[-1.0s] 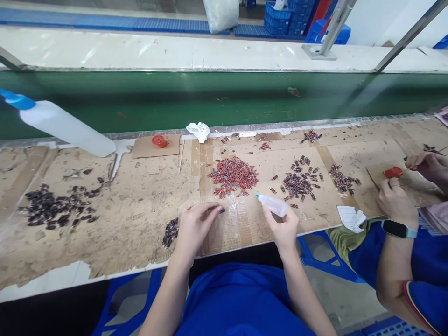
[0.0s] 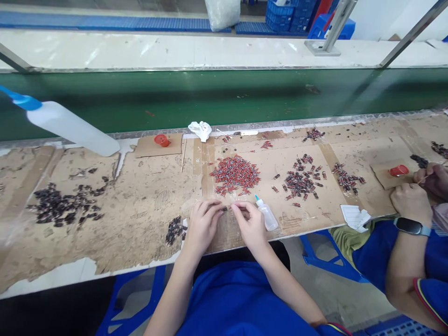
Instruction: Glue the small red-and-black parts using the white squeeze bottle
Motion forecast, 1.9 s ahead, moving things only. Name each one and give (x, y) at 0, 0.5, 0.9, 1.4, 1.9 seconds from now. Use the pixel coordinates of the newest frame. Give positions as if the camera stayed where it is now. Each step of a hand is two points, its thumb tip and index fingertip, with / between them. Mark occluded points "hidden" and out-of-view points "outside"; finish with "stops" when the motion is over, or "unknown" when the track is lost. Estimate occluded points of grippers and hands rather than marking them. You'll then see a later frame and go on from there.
left hand: (221, 211)/(224, 208) (223, 212)/(225, 212) (228, 215)/(227, 211) (220, 215)/(215, 199) (179, 213)/(182, 218)
right hand: (233, 207)/(230, 207) (227, 208)/(227, 210) (230, 210)/(230, 208) (263, 200)/(260, 198) (258, 212)/(266, 211)

